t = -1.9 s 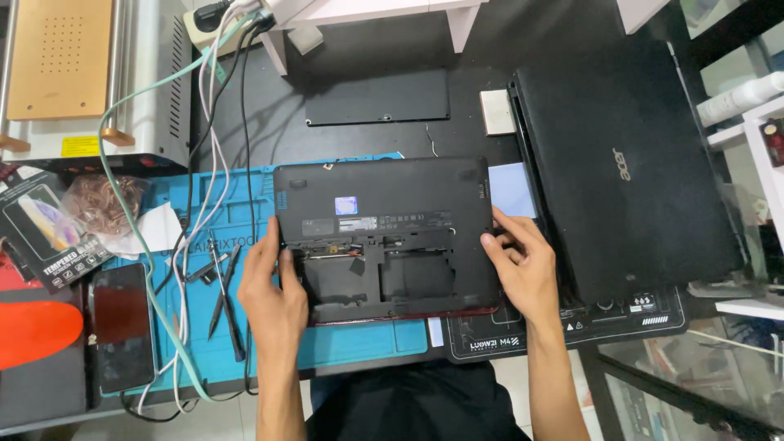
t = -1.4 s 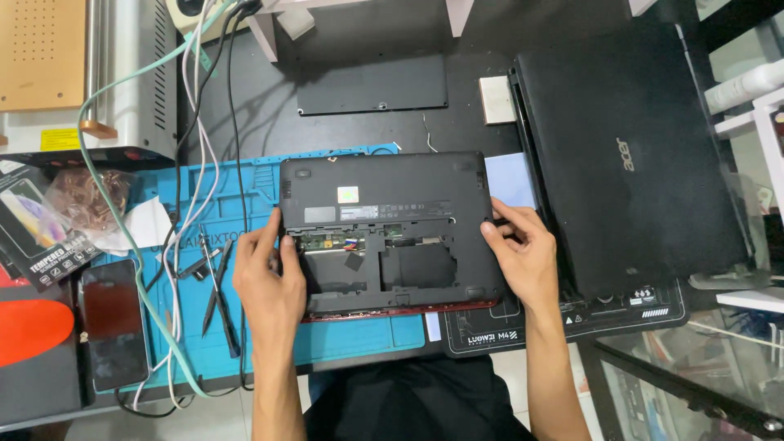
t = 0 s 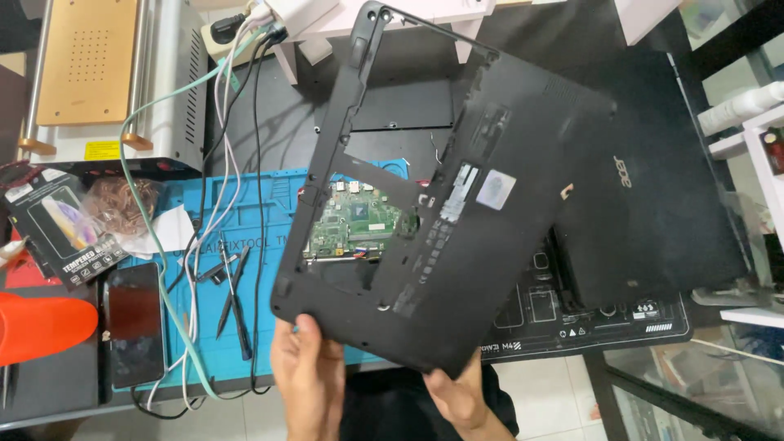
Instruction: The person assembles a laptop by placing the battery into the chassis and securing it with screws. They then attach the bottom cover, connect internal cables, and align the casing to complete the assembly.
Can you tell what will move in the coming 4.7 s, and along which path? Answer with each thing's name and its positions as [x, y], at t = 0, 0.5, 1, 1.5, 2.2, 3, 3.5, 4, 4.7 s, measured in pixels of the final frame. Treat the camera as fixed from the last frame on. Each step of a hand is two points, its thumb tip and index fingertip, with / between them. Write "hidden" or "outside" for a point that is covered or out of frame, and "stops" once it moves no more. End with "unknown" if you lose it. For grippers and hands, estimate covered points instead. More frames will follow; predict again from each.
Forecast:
black laptop bottom cover: [435, 196] [415, 302] [392, 308] [395, 255] [397, 263] [396, 267] [394, 267] [398, 282] [418, 303]
red laptop chassis with motherboard: [368, 243] [368, 243] [368, 243] [368, 243] [368, 243] [368, 243] [397, 219] [392, 223] [276, 259]
thin grey display cable: [390, 165] [390, 165] [390, 165] [390, 165] [390, 165] [390, 165] [390, 165] [336, 171] [276, 260]
left hand: [304, 318]/[310, 288] [255, 367]/[256, 348] [281, 283]/[274, 259] [310, 216]/[284, 189] [331, 255]/[286, 220] [315, 260]/[289, 239] [312, 261]/[294, 249] [299, 273]/[280, 258] [264, 315]/[245, 285]
right hand: [439, 374]/[446, 307] [549, 306]/[563, 274] [511, 300]/[513, 280] [490, 267]/[495, 255] [497, 288]/[504, 269] [493, 277]/[504, 274] [479, 264]/[497, 238] [492, 241]/[497, 230] [523, 296]/[545, 269]

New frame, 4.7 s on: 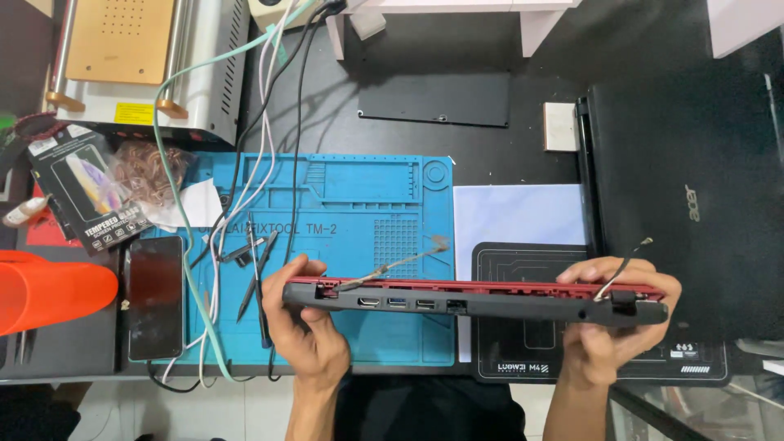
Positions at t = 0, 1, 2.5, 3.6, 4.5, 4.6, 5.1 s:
black laptop bottom cover: [475, 305] [499, 308] [497, 306] [487, 306] [468, 296] [467, 295] [473, 285]
red laptop chassis with motherboard: [475, 288] [508, 305] [488, 300] [478, 302] [468, 287] [466, 285] [475, 273]
thin grey display cable: [398, 262] [288, 320] [227, 272] [194, 287] [190, 260] [194, 255] [191, 241]
left hand: [312, 295]/[293, 260] [304, 308]/[286, 271] [328, 312]/[299, 295] [330, 317]/[305, 303] [333, 314]/[303, 295] [333, 313]/[303, 291] [345, 299]/[322, 265]
right hand: [591, 315]/[614, 287] [367, 301]/[358, 264] [342, 270]/[347, 256] [353, 287]/[356, 279] [341, 278]/[343, 264] [342, 276]/[344, 262] [338, 272]/[340, 258]

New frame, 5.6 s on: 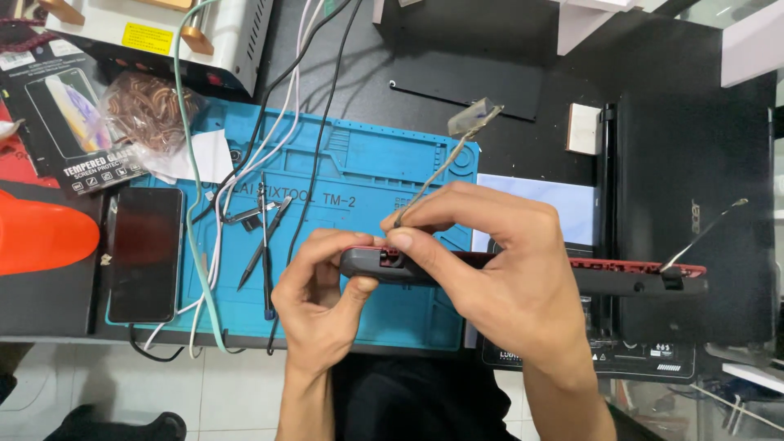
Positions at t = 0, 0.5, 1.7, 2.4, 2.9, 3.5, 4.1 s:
black laptop bottom cover: [524, 274] [525, 274] [533, 273] [530, 292] [530, 292] [526, 291] [532, 293]
red laptop chassis with motherboard: [573, 263] [577, 262] [554, 259] [575, 281] [472, 268] [474, 263] [464, 261]
thin grey display cable: [436, 175] [416, 189] [358, 212] [408, 208] [410, 207] [381, 197] [375, 200]
left hand: [381, 275]/[362, 237] [382, 279]/[360, 240] [385, 272]/[363, 236] [395, 271]/[384, 230] [406, 267]/[394, 267] [391, 240]/[389, 246] [399, 269]/[386, 264]
right hand: [404, 238]/[403, 223] [414, 289]/[433, 247] [405, 258]/[411, 243] [416, 309]/[429, 265] [456, 301]/[482, 274] [461, 307]/[479, 277] [450, 301]/[471, 271]

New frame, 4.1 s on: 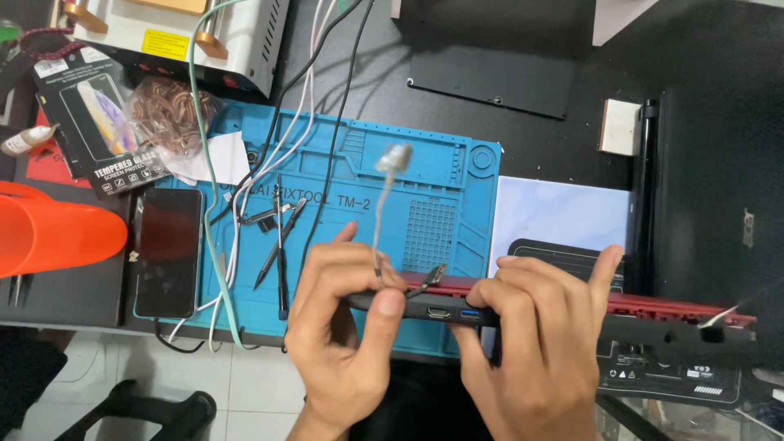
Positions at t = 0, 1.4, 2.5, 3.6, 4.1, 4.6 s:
black laptop bottom cover: [545, 326] [547, 276] [548, 269] [542, 299] [551, 321] [548, 290]
red laptop chassis with motherboard: [472, 285] [575, 250] [529, 234] [586, 273] [606, 290] [550, 256]
thin grey display cable: [379, 218] [365, 177] [336, 183] [345, 188] [363, 190] [372, 193]
left hand: [402, 292]/[388, 286] [390, 224]/[378, 215] [375, 234]/[368, 226] [396, 257]/[388, 234] [395, 257]/[393, 212] [375, 287]/[350, 246]
right hand: [457, 323]/[480, 296] [448, 271]/[460, 237] [459, 274]/[474, 213] [468, 308]/[476, 267] [475, 324]/[473, 299] [471, 301]/[492, 267]

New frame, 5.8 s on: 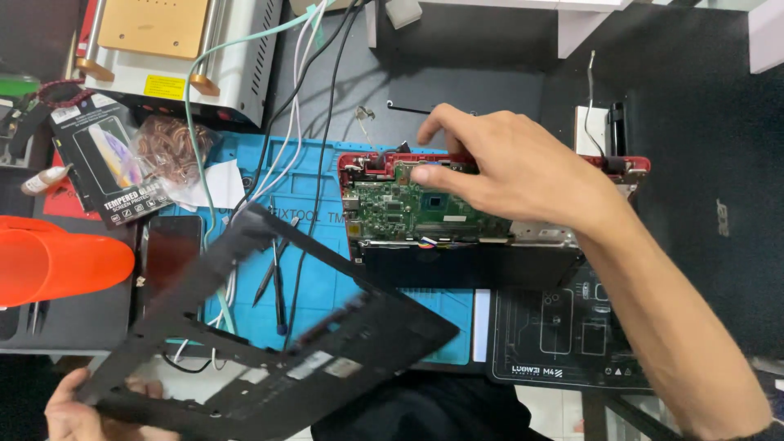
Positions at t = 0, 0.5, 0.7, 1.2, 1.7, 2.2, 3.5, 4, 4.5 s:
black laptop bottom cover: [270, 337] [262, 309] [260, 299] [254, 276] stops
red laptop chassis with motherboard: [478, 220] [472, 218] [477, 218] [489, 210] [488, 206] stops
thin grey display cable: [366, 131] [363, 138] [366, 134] [393, 105] [394, 97] [408, 86] [407, 92] stops
right hand: [413, 185]/[426, 142] [410, 171]/[405, 144] [414, 169]/[407, 138] [440, 155]/[425, 122] [436, 144]/[416, 120] [445, 139]/[445, 105] [450, 143]/[441, 112] stops

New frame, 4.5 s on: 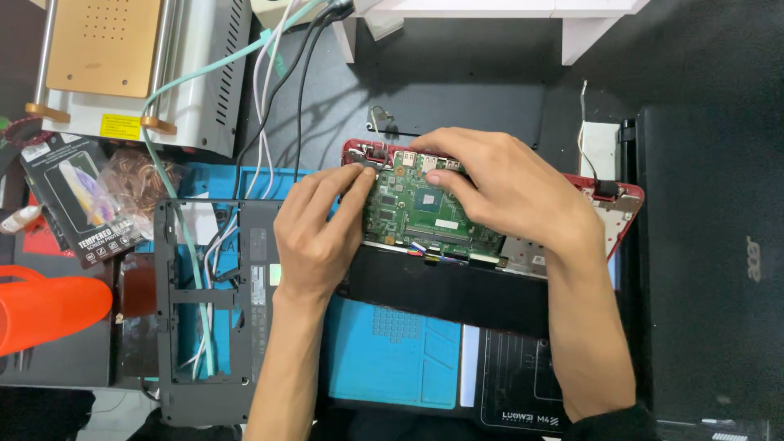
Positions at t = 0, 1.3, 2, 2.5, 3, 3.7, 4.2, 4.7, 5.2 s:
red laptop chassis with motherboard: [478, 239] [476, 244] [477, 239] [477, 240] [478, 241] [474, 240] [472, 243] [473, 247] [472, 254]
left hand: [354, 197]/[367, 168] [369, 191]/[367, 180] [366, 181]/[354, 160] [372, 181]/[357, 164] [372, 181]/[357, 167] [373, 179]/[363, 167] [357, 173]/[364, 170] [314, 250]/[255, 208] [328, 316]/[240, 265]
right hand: [428, 178]/[417, 145] [422, 184]/[414, 149] [422, 184]/[411, 146] [421, 185]/[413, 148] [422, 187]/[411, 149] [421, 184]/[410, 149] [418, 185]/[408, 149] [424, 183]/[413, 145] [422, 193]/[410, 152]

